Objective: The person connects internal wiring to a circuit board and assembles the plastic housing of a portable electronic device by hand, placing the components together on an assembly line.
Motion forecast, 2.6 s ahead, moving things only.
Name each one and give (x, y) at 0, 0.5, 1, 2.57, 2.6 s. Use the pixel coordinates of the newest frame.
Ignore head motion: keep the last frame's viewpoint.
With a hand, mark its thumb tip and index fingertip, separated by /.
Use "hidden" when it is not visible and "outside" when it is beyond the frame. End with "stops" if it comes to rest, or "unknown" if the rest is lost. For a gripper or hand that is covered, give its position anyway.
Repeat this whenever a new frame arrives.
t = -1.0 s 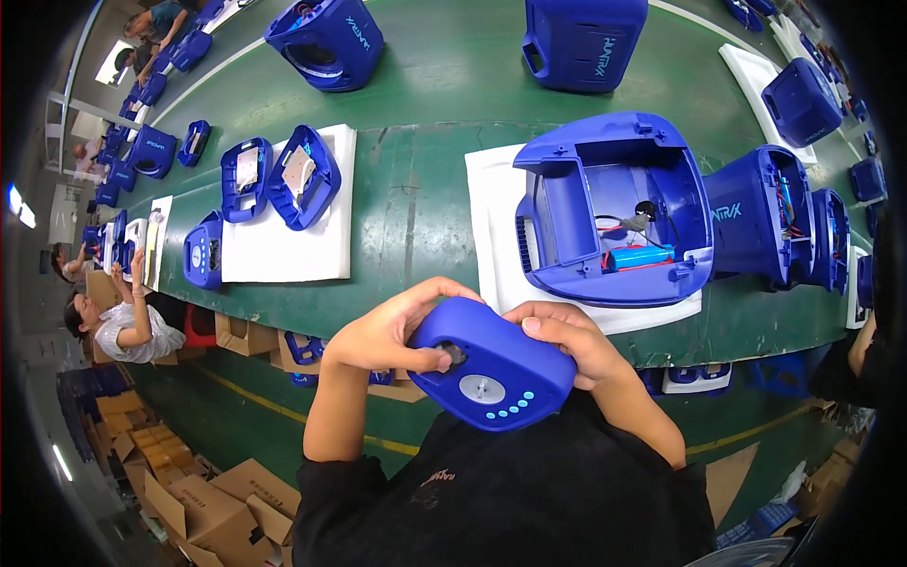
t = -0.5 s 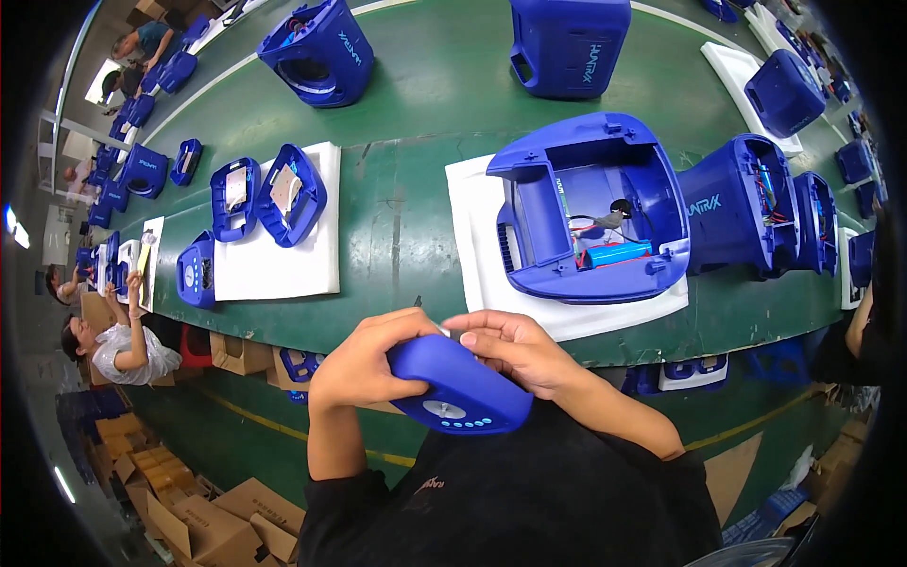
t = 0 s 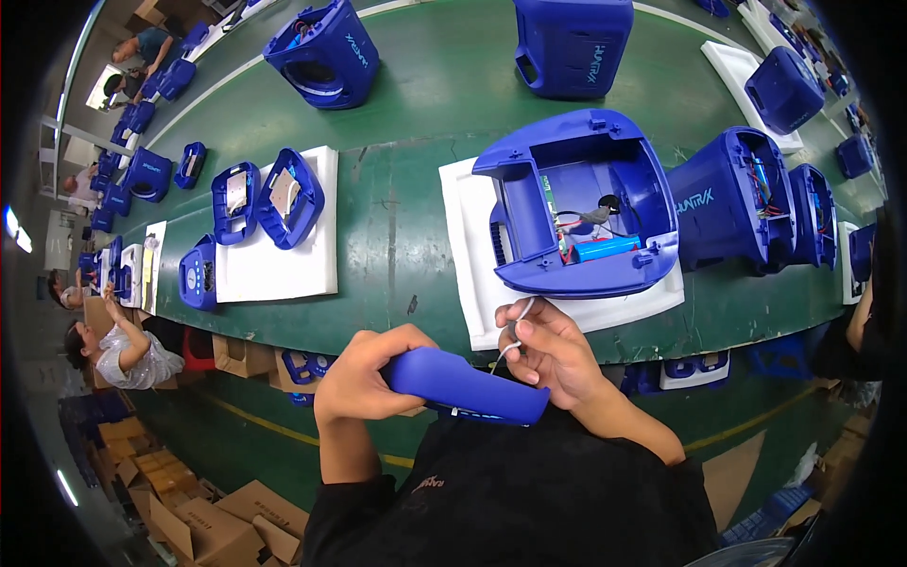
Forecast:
blue control panel cover: (465, 388) (523, 410) (602, 335) (604, 313) (604, 313)
white ribbon cable: (512, 335) (577, 379) (622, 260) (607, 270) (607, 270)
left hand: (420, 391)/(431, 356) (457, 408)/(469, 368) (526, 334)/(511, 270) (536, 325)/(515, 264) (535, 324)/(514, 264)
right hand: (523, 317)/(510, 318) (594, 357)/(598, 341) (579, 188)/(582, 196) (580, 204)/(590, 218) (580, 203)/(589, 218)

